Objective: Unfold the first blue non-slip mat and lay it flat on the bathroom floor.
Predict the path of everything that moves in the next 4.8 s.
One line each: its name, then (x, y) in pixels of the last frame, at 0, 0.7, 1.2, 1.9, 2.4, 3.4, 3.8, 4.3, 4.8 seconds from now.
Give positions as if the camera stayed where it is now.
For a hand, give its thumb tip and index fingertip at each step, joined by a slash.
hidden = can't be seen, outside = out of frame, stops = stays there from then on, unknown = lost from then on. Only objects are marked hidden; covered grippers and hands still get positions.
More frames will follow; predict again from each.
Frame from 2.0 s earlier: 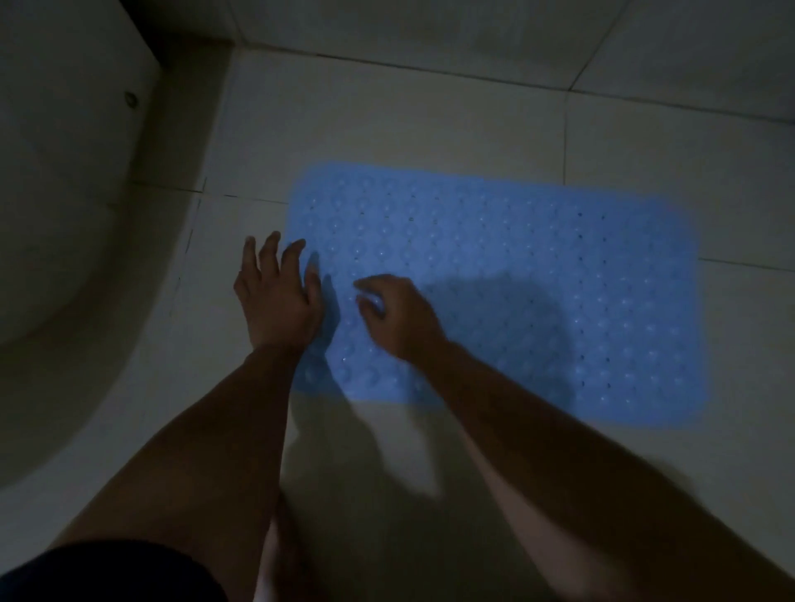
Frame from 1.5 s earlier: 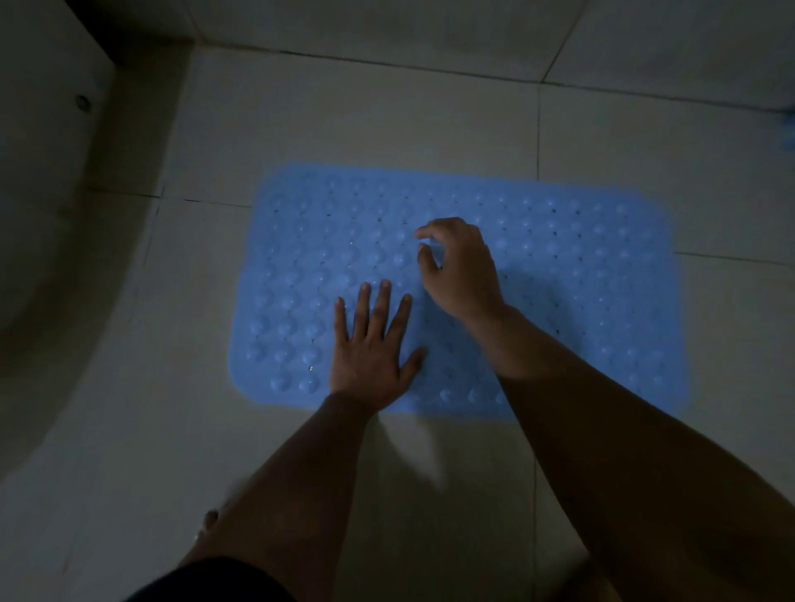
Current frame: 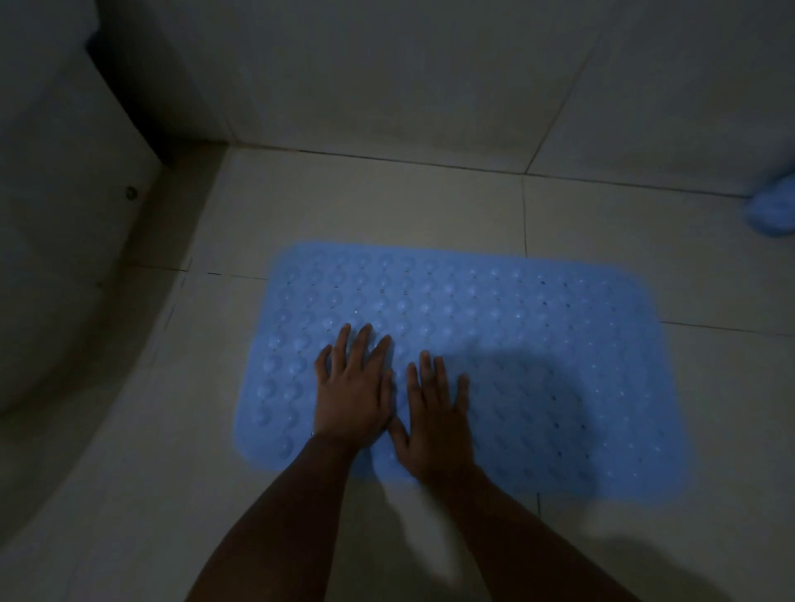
left hand: (386, 371)/(381, 343) (388, 350)/(380, 322) (431, 391)/(421, 359) (523, 434)/(498, 375) (512, 414)/(496, 378) (472, 375)/(466, 347) (579, 429)/(574, 393) (646, 476)/(617, 404) (607, 427)/(608, 399)
right hand: (392, 416)/(415, 373) (388, 408)/(414, 364) (476, 334)/(473, 318) (518, 341)/(515, 331) (526, 389)/(526, 368) (512, 414)/(523, 379) (632, 361)/(624, 360) (659, 361)/(651, 361) (613, 437)/(634, 402)

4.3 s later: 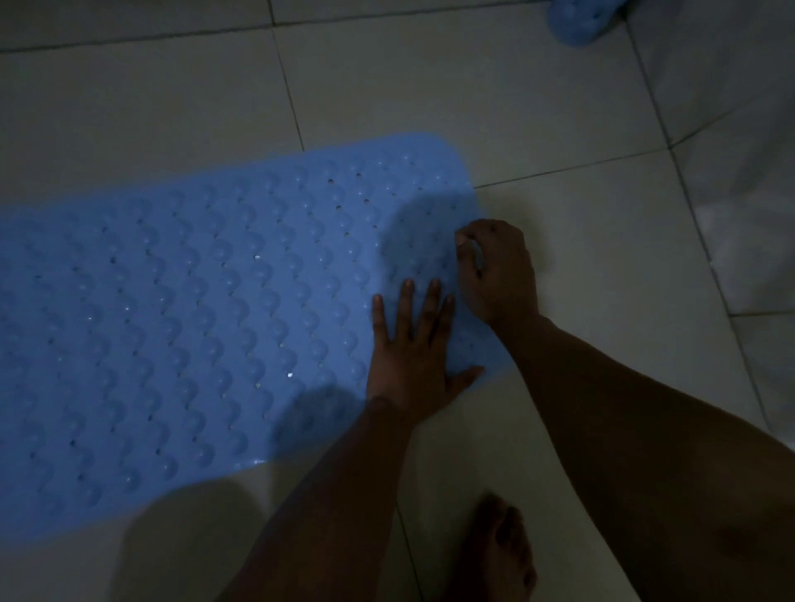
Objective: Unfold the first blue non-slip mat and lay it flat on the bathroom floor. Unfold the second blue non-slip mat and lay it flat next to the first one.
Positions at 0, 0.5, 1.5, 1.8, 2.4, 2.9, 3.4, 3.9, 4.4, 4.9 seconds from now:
blue non-slip bath mat: (581, 17) (581, 17) (581, 17) (581, 17) outside outside outside outside hidden outside
left hand: (475, 363)/(442, 298) (422, 334)/(424, 299) (445, 225)/(442, 179) (558, 18)/outside outside outside unknown
right hand: (464, 240)/(463, 239) (440, 335)/(459, 288) (512, 195)/(509, 201) outside outside outside outside outside outside (187, 237)/(198, 214)

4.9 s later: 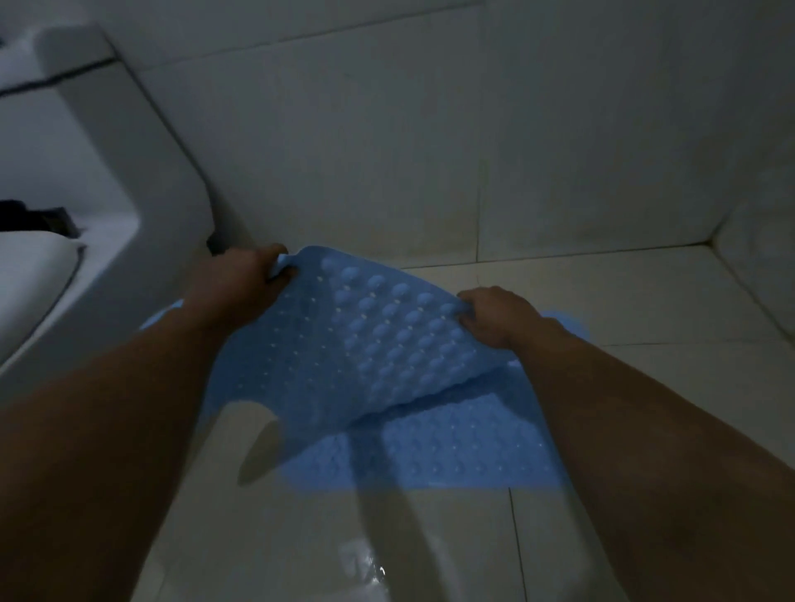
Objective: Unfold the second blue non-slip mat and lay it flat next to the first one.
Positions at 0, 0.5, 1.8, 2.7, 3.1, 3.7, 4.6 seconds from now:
blue non-slip bath mat: (342, 341) (325, 412) outside outside outside outside outside
left hand: (290, 271)/(277, 269) (280, 358)/(281, 350) outside/(389, 557) outside/(381, 529) outside/(361, 527) (321, 566)/(322, 531) (324, 558)/(302, 500)
right hand: (458, 315)/(457, 313) (437, 354)/(451, 347) (456, 578)/(520, 550) (452, 557)/(514, 524) (428, 550)/(488, 513) (443, 521)/(471, 496) (330, 509)/(340, 477)

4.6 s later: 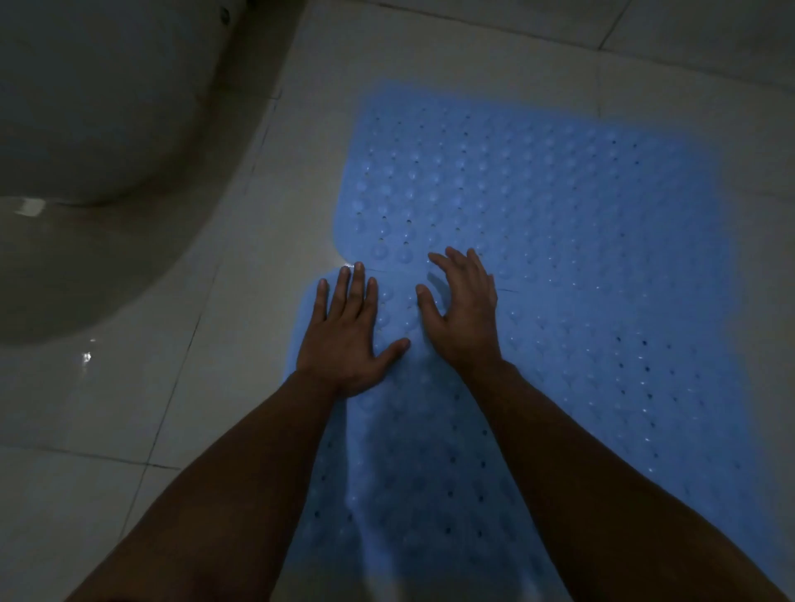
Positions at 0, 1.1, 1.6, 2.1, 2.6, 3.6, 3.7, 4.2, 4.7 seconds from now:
left hand: (406, 338)/(372, 278) (339, 284)/(332, 260) (340, 290)/(331, 274) (437, 322)/(428, 292) (514, 348)/(486, 297) (469, 325)/(462, 296) (463, 323)/(458, 295) (471, 295)/(464, 269) (507, 320)/(495, 291)
right hand: (424, 287)/(435, 256) (359, 325)/(395, 282) (360, 309)/(391, 277) (492, 299)/(506, 282) (543, 283)/(539, 279) (489, 332)/(522, 295) (486, 338)/(519, 297) (486, 337)/(520, 299) (492, 350)/(520, 302)

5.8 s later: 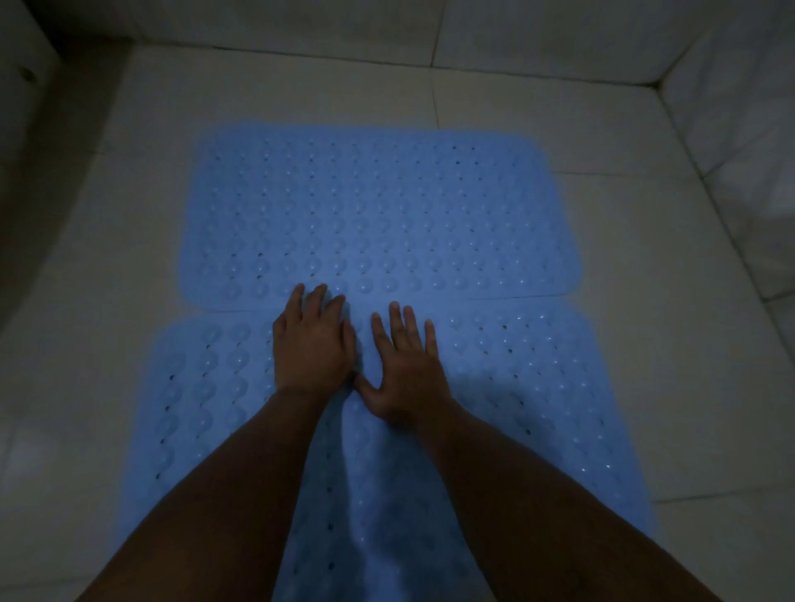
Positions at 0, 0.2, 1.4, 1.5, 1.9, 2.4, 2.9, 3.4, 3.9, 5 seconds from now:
left hand: (343, 324)/(335, 302) (349, 325)/(337, 305) (495, 337)/(451, 296) (484, 315)/(452, 279) (464, 333)/(444, 303) (459, 321)/(444, 290) (477, 340)/(457, 316) (566, 357)/(548, 315) (582, 369)/(548, 318) (555, 336)/(540, 313)
right hand: (357, 375)/(377, 321) (375, 329)/(385, 307) (505, 304)/(500, 302) (494, 319)/(494, 303) (465, 356)/(490, 309) (468, 355)/(492, 312) (488, 327)/(499, 288) (599, 314)/(598, 301) (594, 307)/(587, 301) (548, 368)/(562, 326)

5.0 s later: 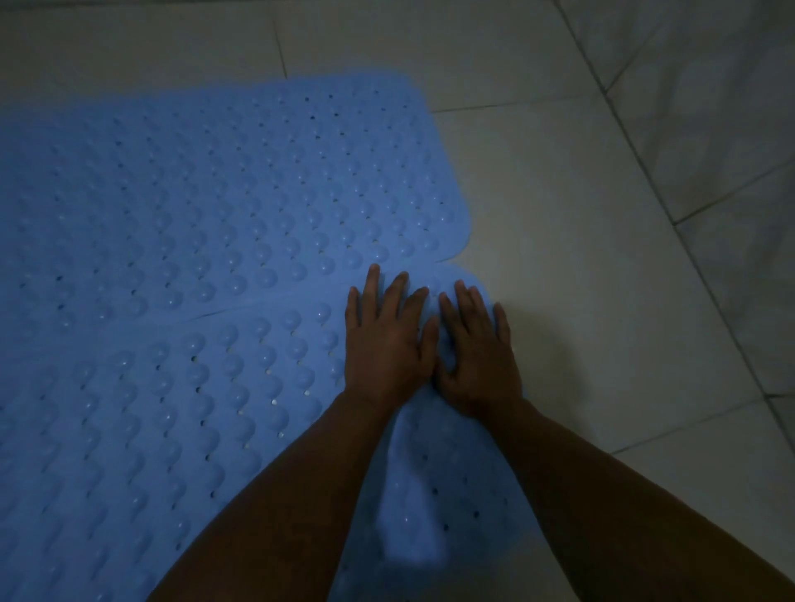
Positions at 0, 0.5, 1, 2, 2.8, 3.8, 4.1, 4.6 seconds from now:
left hand: (428, 315)/(416, 290) (431, 349)/(415, 313) (449, 369)/(415, 316) (275, 397)/(270, 359) (284, 409)/(280, 369) (356, 411)/(316, 347) (233, 422)/(242, 385) (172, 409)/(173, 377)
right hand: (433, 351)/(447, 298) (435, 316)/(446, 290) (473, 283)/(470, 274) (310, 389)/(346, 337) (308, 359)/(335, 325) (333, 310)/(341, 289) (257, 368)/(268, 337) (200, 445)/(238, 373)

